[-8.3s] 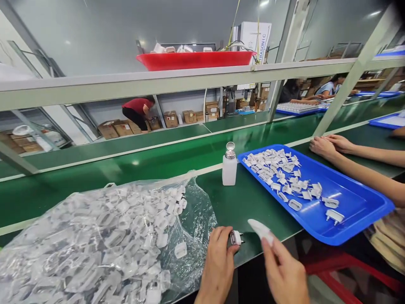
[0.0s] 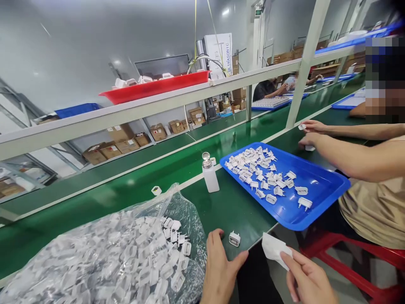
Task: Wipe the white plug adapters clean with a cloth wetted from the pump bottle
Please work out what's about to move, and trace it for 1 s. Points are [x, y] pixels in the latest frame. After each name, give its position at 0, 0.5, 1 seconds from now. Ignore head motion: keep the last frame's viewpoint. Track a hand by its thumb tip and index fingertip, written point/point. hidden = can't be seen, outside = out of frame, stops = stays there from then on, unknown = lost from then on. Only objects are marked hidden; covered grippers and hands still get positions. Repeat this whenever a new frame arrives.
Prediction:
white wiping cloth: [276, 250] [236, 239] [229, 232]
left hand: [235, 247]/[225, 234] [223, 244]/[231, 233] [222, 241]/[233, 238]
right hand: [279, 249]/[272, 246] [245, 255]/[235, 235] [233, 241]/[226, 227]

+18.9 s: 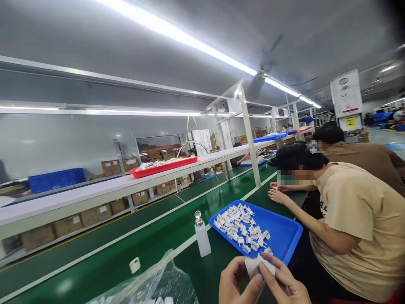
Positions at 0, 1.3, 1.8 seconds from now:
white wiping cloth: [258, 267] [207, 268] [229, 252]
left hand: [254, 267]/[257, 265] [202, 259]/[204, 260] [210, 249]/[207, 244]

